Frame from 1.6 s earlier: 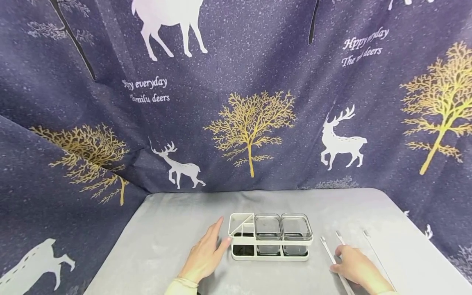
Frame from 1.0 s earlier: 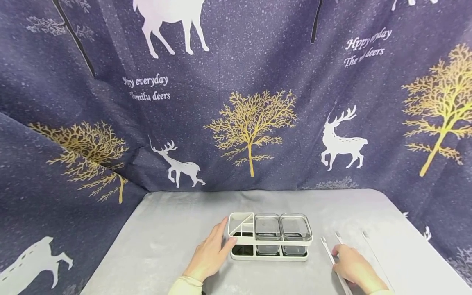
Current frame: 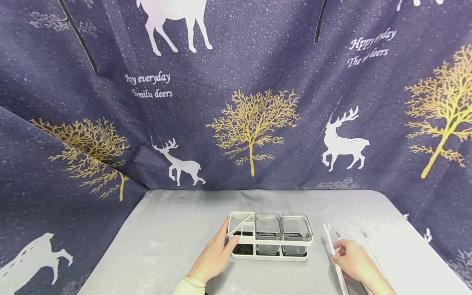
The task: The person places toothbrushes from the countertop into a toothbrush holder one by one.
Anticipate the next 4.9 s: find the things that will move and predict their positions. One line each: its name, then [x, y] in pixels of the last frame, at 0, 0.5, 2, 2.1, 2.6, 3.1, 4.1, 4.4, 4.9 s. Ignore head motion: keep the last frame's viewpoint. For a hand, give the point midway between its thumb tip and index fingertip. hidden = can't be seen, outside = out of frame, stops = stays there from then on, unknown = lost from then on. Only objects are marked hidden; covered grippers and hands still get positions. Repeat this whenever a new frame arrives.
white toothbrush: [336, 259] [331, 238] [304, 214] [302, 212] [293, 208] [285, 206] [267, 204] [263, 204] [257, 208]
right hand: [333, 255] [331, 230] [305, 210] [303, 209] [294, 205] [285, 205] [266, 202] [262, 203] [256, 206]

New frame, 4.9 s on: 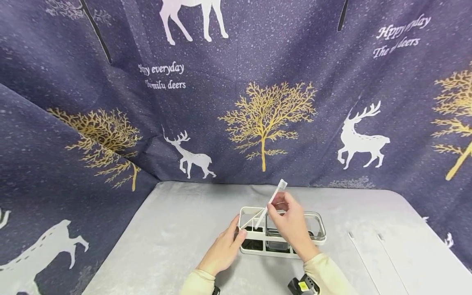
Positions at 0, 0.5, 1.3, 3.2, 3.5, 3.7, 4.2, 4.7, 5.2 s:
white toothbrush: [269, 205] [266, 209] [262, 217] hidden [260, 217] stops
right hand: [269, 203] [265, 205] [263, 212] unknown

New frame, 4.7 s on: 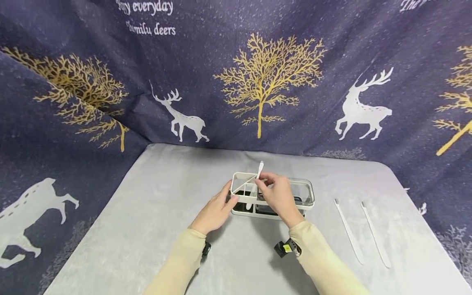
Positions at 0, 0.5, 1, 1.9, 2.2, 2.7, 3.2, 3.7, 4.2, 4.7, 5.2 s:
white toothbrush: [348, 231] [348, 231] [348, 231] [348, 231] [348, 231] [348, 231] [348, 231] [350, 231] [348, 227] [342, 218] [333, 209]
right hand: [255, 180] [279, 168] [318, 172] [338, 211] [341, 217] [343, 218] [345, 220] [346, 219] [343, 212] [337, 203] [330, 193]

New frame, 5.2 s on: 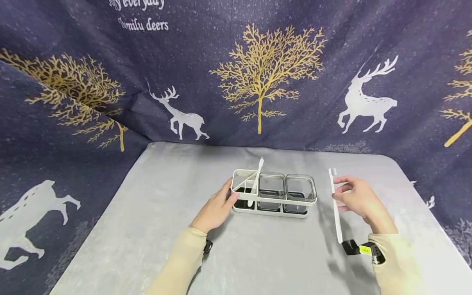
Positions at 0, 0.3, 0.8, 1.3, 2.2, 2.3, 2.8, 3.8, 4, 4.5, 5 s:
white toothbrush: [336, 206] [331, 202] [324, 197] [314, 193] [292, 180] [290, 178] [288, 173] [281, 169] [280, 170] [273, 172] [266, 175]
right hand: [333, 189] [330, 185] [326, 180] [318, 176] [297, 166] [296, 165] [295, 165] [290, 164] [290, 165] [279, 166] [271, 169]

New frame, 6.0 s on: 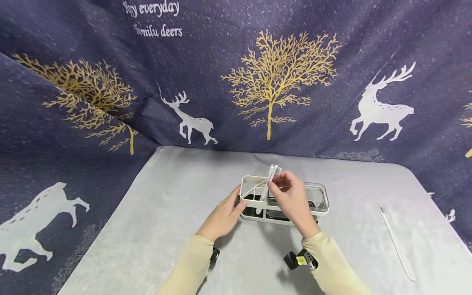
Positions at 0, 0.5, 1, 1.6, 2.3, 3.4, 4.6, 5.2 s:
right hand: [270, 182] [268, 187] [268, 189] [269, 191] [269, 193] [271, 189] [335, 172] [363, 199]

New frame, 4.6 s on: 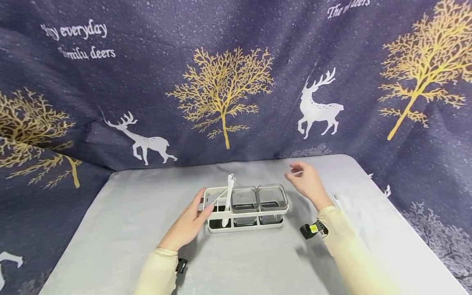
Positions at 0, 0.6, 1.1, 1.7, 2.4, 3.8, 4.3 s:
white toothbrush: [348, 224] [348, 224] [348, 224] [348, 224] [345, 223] [303, 193] [287, 183]
right hand: [287, 170] [316, 191] [337, 206] [344, 211] [343, 211] [303, 178] [290, 168]

